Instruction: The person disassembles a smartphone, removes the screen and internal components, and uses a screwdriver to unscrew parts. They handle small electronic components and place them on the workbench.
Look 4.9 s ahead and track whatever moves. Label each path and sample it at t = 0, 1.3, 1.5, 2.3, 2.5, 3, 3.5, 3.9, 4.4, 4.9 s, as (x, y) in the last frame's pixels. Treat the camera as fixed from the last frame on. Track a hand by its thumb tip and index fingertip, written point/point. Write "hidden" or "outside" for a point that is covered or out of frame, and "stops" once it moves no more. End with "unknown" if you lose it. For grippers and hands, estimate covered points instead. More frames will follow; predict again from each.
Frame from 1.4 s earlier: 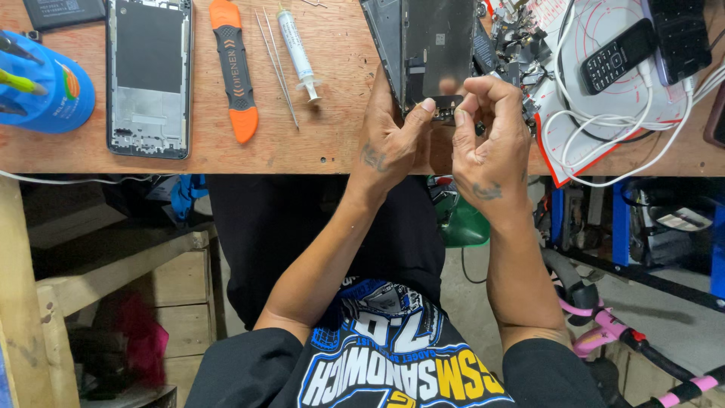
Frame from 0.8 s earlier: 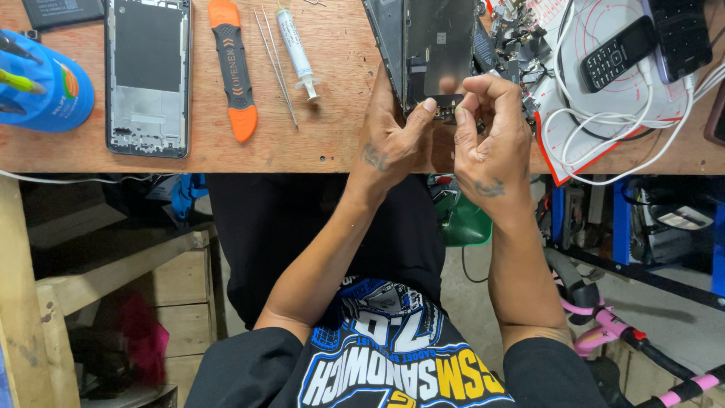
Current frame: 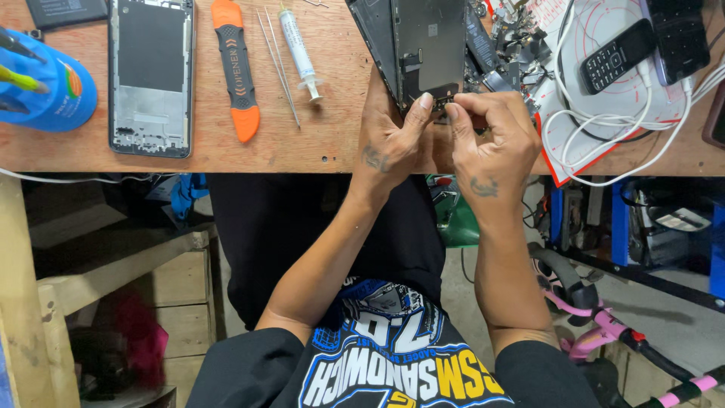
large phone screen assembly with flex cables: (431, 45) (432, 47) (433, 46) (434, 46) (433, 46) (427, 46) (424, 44) (423, 43) (416, 44) (426, 44)
right hand: (451, 105)/(460, 97) (457, 95)/(463, 104) (457, 94)/(463, 103) (460, 97)/(465, 104) (459, 97)/(464, 105) (451, 102)/(460, 100) (454, 96)/(465, 102) (459, 91)/(468, 101) stops

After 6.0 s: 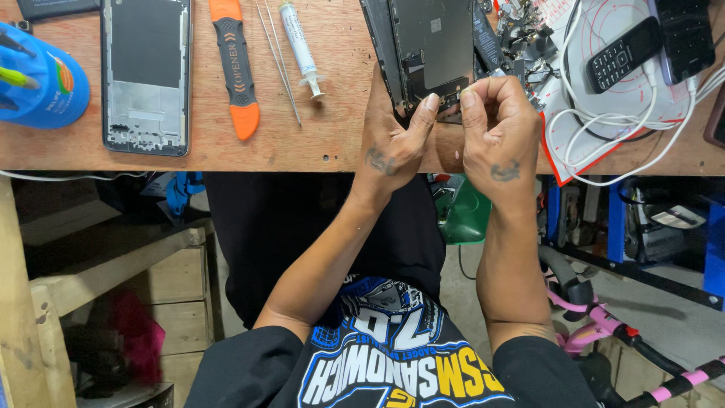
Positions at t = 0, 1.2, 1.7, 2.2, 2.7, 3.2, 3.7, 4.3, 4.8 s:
large phone screen assembly with flex cables: (434, 43) (435, 40) (432, 42) (439, 43) (442, 49) (443, 50) (443, 51) (438, 47) (418, 40)
small black phone screen assembly: (382, 43) (382, 40) (380, 40) (375, 45) (371, 51) (373, 52) (375, 53) (368, 51) (346, 48)
left hand: (436, 96)/(419, 56) (434, 93)/(420, 55) (400, 84)/(411, 54) (411, 82)/(408, 52) (418, 86)/(398, 50) (419, 88)/(402, 57) (421, 89)/(403, 58) (414, 85)/(393, 46) (398, 83)/(365, 46)
right hand: (466, 90)/(468, 95) (463, 97)/(470, 98) (468, 94)/(484, 90) (460, 114)/(475, 71) (468, 112)/(461, 97) (469, 111)/(464, 99) (469, 108)/(466, 90) (480, 120)/(469, 99) (462, 118)/(468, 115)

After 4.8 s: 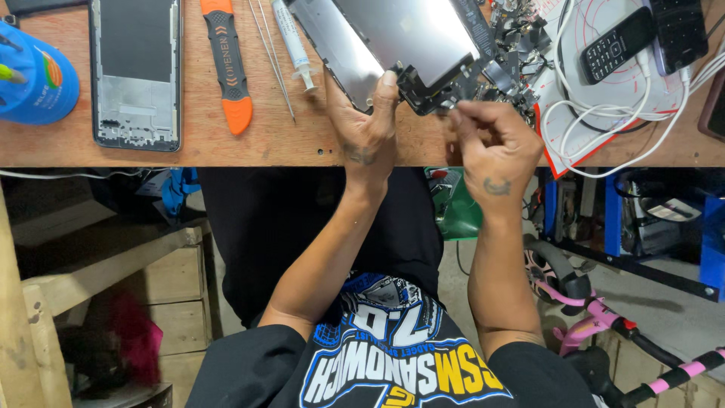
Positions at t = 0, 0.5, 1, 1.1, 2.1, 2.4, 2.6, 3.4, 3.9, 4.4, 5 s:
large phone screen assembly with flex cables: (410, 34) (400, 38) (408, 33) (406, 34) (544, 114) (583, 165) (577, 175) (599, 190) (594, 178) (573, 221) (570, 233)
small black phone screen assembly: (338, 43) (327, 48) (334, 43) (334, 44) (476, 90) (534, 129) (538, 141) (564, 172) (572, 167) (581, 163) (582, 175)
small black flex cable component: (444, 109) (414, 116) stops
left hand: (391, 78)/(357, 41) (386, 79)/(339, 40) (389, 84)/(360, 46) (391, 84)/(365, 51) (482, 158)/(488, 108) (525, 189)/(534, 134) (524, 181)/(527, 138) (538, 181)/(549, 168) (546, 181)/(554, 171) (553, 231)/(602, 214) (542, 243)/(590, 228)
right hand: (457, 114)/(463, 110) (437, 138)/(450, 126) outside/(454, 385) (452, 407)/(448, 382) (615, 240)/(613, 229) (557, 201)/(567, 177) (553, 208)/(566, 187) (590, 212)/(576, 191) (579, 210)/(587, 183) (544, 197)/(536, 174) (542, 214)/(528, 186)

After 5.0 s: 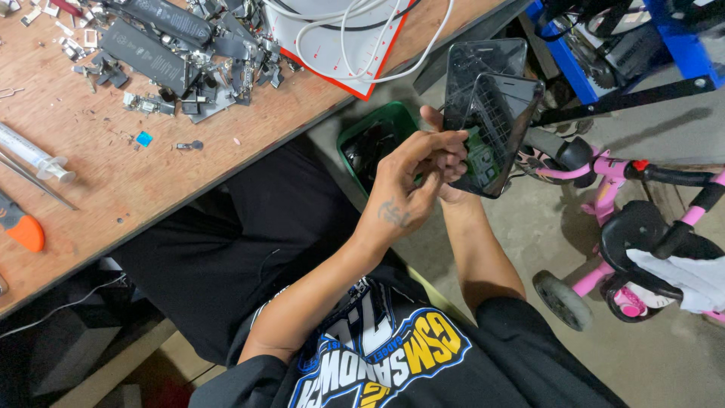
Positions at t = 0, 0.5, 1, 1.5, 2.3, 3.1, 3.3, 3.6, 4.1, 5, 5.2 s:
large phone screen assembly with flex cables: (496, 134) (473, 64) (450, 44) (473, 50) (345, 29) (420, 161) (411, 164) hidden hidden hidden hidden
small black phone screen assembly: (473, 70) (442, 85) (361, 74) (376, 75) (261, 92) (179, 120) (184, 120) (175, 121) (153, 127) (113, 127) (112, 127)
left hand: (433, 175)/(464, 136) (418, 164)/(415, 141) (337, 162)/(358, 150) (341, 167)/(356, 154) (272, 181)/(285, 166) (205, 191)/(213, 187) (208, 187)/(218, 185) (206, 191)/(213, 185) (189, 189)/(202, 184) (151, 191)/(136, 178) (155, 195)/(135, 182)
right hand: (462, 129)/(429, 113) (461, 114)/(461, 86) (454, 86)/(435, 51) (493, 80)/(475, 108) (365, 74)/(347, 53) (431, 163)/(427, 152) (423, 162)/(406, 152) (413, 158)/(421, 155) (321, 161)/(315, 149) (185, 144)/(182, 107) (184, 146)/(180, 109)

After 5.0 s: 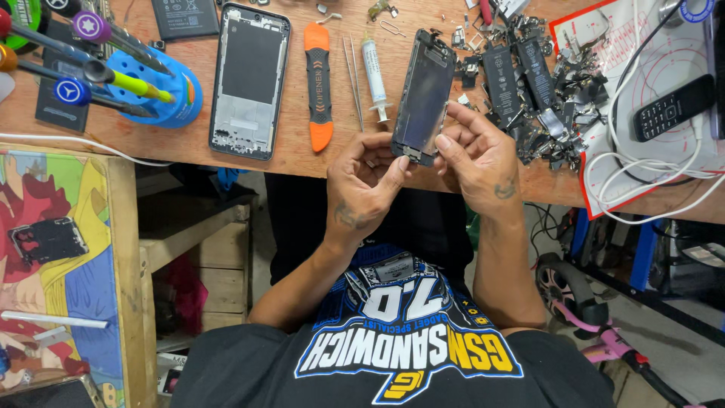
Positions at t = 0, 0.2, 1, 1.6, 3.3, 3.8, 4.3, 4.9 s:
small black phone screen assembly: (424, 97) (424, 97) (461, 102) (400, 97) hidden (374, 99) stops
precision screwdriver with red cap: (23, 32) (23, 32) hidden hidden hidden (279, 94) (395, 147) (400, 145)
white syringe: (375, 79) (375, 79) (375, 79) (354, 69) hidden (343, 67) stops
metal tweezers: (353, 84) (353, 84) (353, 84) (339, 72) hidden (330, 70) stops
left hand: (407, 159)/(401, 140) (407, 165)/(400, 144) (401, 154)/(402, 116) (369, 157)/(358, 111) (381, 162)/(368, 127) (382, 159)/(361, 113) (375, 162)/(365, 129) (362, 149)/(362, 147)
right hand: (440, 139)/(447, 106) (436, 139)/(443, 106) (475, 136)/(489, 101) (424, 127)/(433, 90) unknown

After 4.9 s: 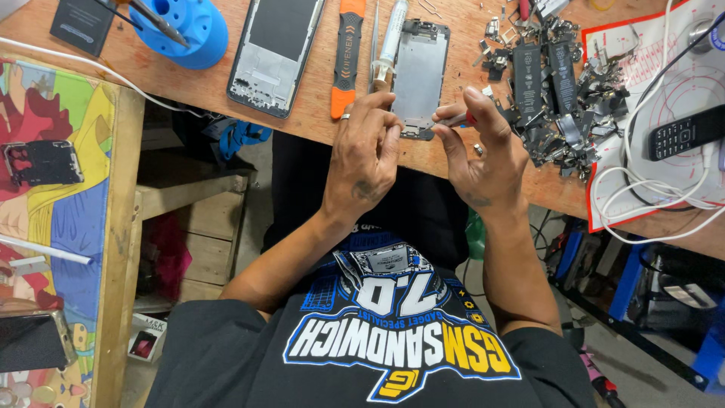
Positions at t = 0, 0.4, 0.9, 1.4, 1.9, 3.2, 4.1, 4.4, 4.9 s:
precision screwdriver with red cap: (455, 120) (456, 122) (453, 120) (453, 119) (450, 120) (456, 129) (467, 114) (459, 116) (522, 112)
left hand: (396, 127)/(396, 125) (399, 126)/(398, 121) (406, 132)/(405, 121) (405, 132)/(406, 120) (404, 131)/(405, 120) (405, 132)/(407, 121) (418, 135)/(410, 119) (411, 127)/(408, 119) (402, 58)/(393, 67)
right hand: (434, 127)/(469, 90) (437, 128)/(471, 93) (436, 127)/(466, 93) (435, 126)/(463, 94) (433, 126)/(460, 95) (436, 126)/(458, 98) (455, 120)/(501, 84) (453, 122)/(499, 87) (517, 115)/(579, 94)

